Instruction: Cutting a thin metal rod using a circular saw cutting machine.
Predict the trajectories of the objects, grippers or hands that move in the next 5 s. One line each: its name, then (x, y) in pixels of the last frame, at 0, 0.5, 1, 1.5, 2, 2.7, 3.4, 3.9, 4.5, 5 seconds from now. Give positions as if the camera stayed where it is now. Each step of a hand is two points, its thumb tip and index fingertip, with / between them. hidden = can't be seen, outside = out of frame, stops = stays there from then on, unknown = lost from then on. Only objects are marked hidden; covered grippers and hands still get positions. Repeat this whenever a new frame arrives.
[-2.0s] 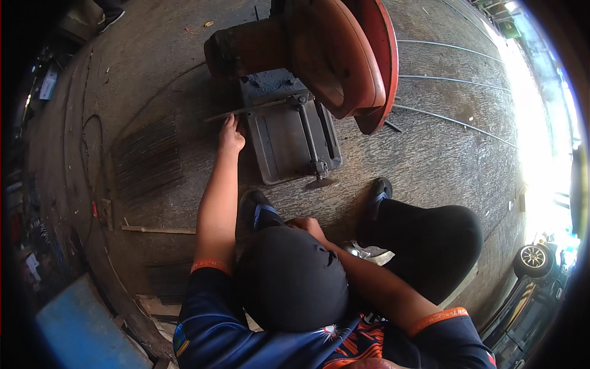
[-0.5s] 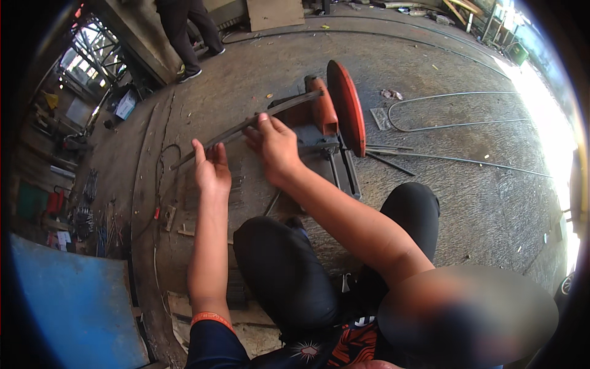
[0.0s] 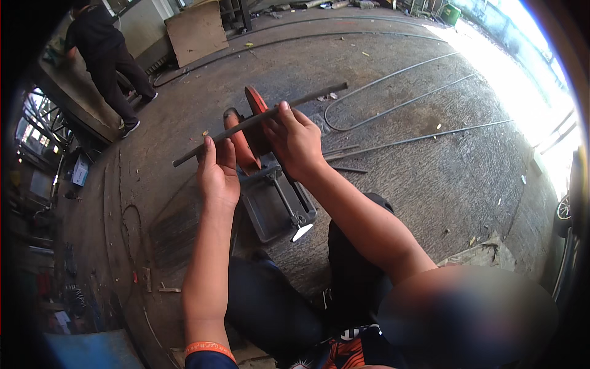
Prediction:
short metal rod: (256, 119) (257, 119) (245, 123) (360, 75) (318, 166) (300, 181) stops
red circular chop saw: (251, 138) (251, 138) (251, 138) (251, 138) (264, 138) (255, 142) stops
left hand: (203, 138)/(214, 136) (223, 126)/(233, 122) (203, 137)/(213, 132) (315, 193)/(303, 155) (239, 137)/(235, 133) (225, 131)/(217, 127) (227, 129)/(218, 125) (226, 129)/(216, 126) (229, 128)/(217, 125) (222, 128)/(214, 128)
right hand: (284, 104)/(273, 106) (304, 107)/(294, 107) (292, 108)/(281, 112) (366, 55)/(357, 58) (325, 169)/(324, 178) (306, 183)/(306, 191) (305, 184)/(306, 185) (307, 181)/(305, 183) (305, 184)/(302, 176) (305, 180)/(306, 186)

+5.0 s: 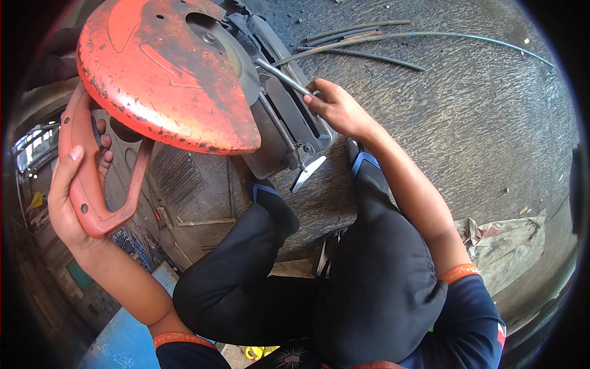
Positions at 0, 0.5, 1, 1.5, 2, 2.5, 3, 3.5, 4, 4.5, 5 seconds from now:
short metal rod: (299, 89) (288, 95) (287, 93) (290, 86) (290, 76) (291, 86) (286, 89) (287, 86) (294, 83) (286, 90) (286, 85)
right hand: (304, 94)/(310, 100) (295, 100)/(295, 112) (293, 102)/(303, 108) (301, 93)/(303, 92) (303, 85)/(302, 76) (300, 93)/(303, 93) (293, 94)/(298, 103) (295, 98)/(294, 85) (301, 89)/(304, 100) (294, 100)/(299, 103) (300, 100)/(296, 83)

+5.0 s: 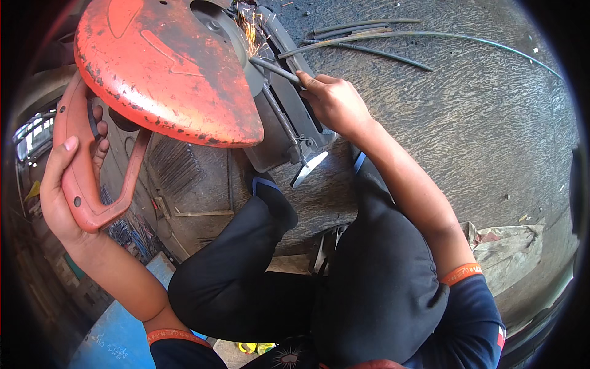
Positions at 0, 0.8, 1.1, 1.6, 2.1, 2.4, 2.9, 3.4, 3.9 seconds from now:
short metal rod: (291, 77) (292, 84) (291, 83) (299, 81) (290, 86) (292, 82) (295, 40) (288, 38) (293, 39)
right hand: (304, 93)/(302, 76) (298, 95)/(302, 103) (299, 96)/(300, 90) (310, 83)/(301, 99) (296, 92)/(297, 109) (300, 88)/(303, 92) (308, 37)/(305, 29) (317, 38)/(309, 36) (322, 39)/(312, 37)

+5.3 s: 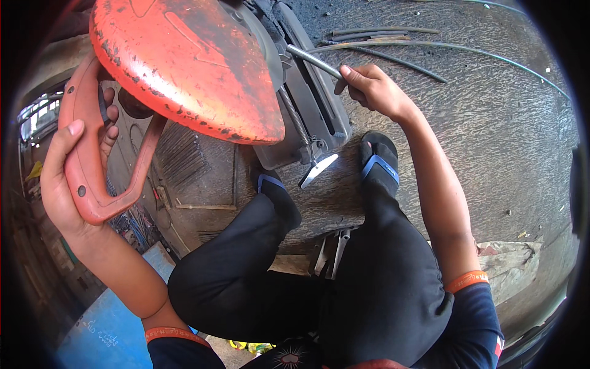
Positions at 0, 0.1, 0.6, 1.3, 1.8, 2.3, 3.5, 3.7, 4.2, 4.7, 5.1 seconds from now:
short metal rod: (332, 71) (330, 76) (310, 81) (314, 51) (314, 52) (321, 71) (306, 92) (306, 86) (321, 63) (312, 51) (312, 51)
right hand: (341, 67)/(339, 92) (339, 71)/(338, 98) (317, 86)/(323, 99) (326, 52)/(332, 49) (328, 53)/(333, 47) (330, 78)/(337, 78) (314, 95)/(309, 116) (311, 95)/(312, 111) (328, 66)/(336, 71) (324, 52)/(335, 55) (325, 52)/(333, 51)

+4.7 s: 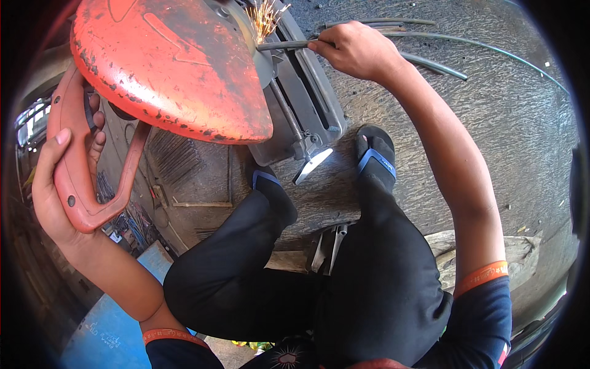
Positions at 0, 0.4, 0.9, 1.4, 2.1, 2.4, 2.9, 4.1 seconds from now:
short metal rod: (302, 44) (302, 44) (303, 43) (297, 34) (353, 28) hidden hidden (38, 193)
red circular chop saw: (170, 68) (169, 67) (167, 67) (165, 67) (241, 18) outside stops
left hand: (62, 131)/(80, 104) (61, 128)/(79, 102) (60, 130)/(79, 104) (59, 131)/(76, 107) (89, 89)/(98, 81) (69, 250)/(39, 216) (106, 339)/(127, 323) (41, 276)/(30, 254)
right hand: (316, 45)/(327, 47) (316, 45)/(324, 43) (316, 44)/(326, 41) (320, 34)/(337, 29) (375, 52)/(357, 86) unknown

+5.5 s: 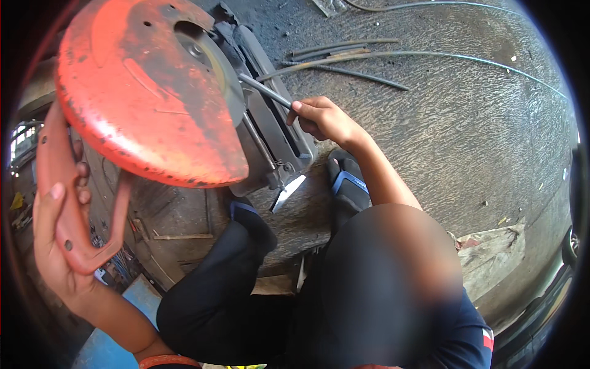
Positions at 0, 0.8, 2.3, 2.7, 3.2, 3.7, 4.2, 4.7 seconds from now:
short metal rod: (284, 102) (271, 108) (274, 111) (275, 110) (282, 109) (276, 117) (275, 112) (282, 112)
red circular chop saw: (147, 101) (133, 115) (138, 116) (139, 117) (140, 116) (146, 110) (157, 101) (160, 100)
left hand: (59, 184)/(67, 158) (48, 200)/(61, 179) (48, 196)/(64, 166) (44, 194)/(63, 161) (44, 186)/(60, 155) (50, 182)/(64, 157) (54, 179)/(68, 142) (62, 185)/(73, 145)
right hand: (295, 105)/(291, 125) (280, 116)/(284, 126) (282, 117)/(284, 134) (283, 122)/(290, 126) (292, 112)/(290, 114) (286, 118)/(283, 138) (281, 123)/(288, 129) (292, 115)/(285, 124)

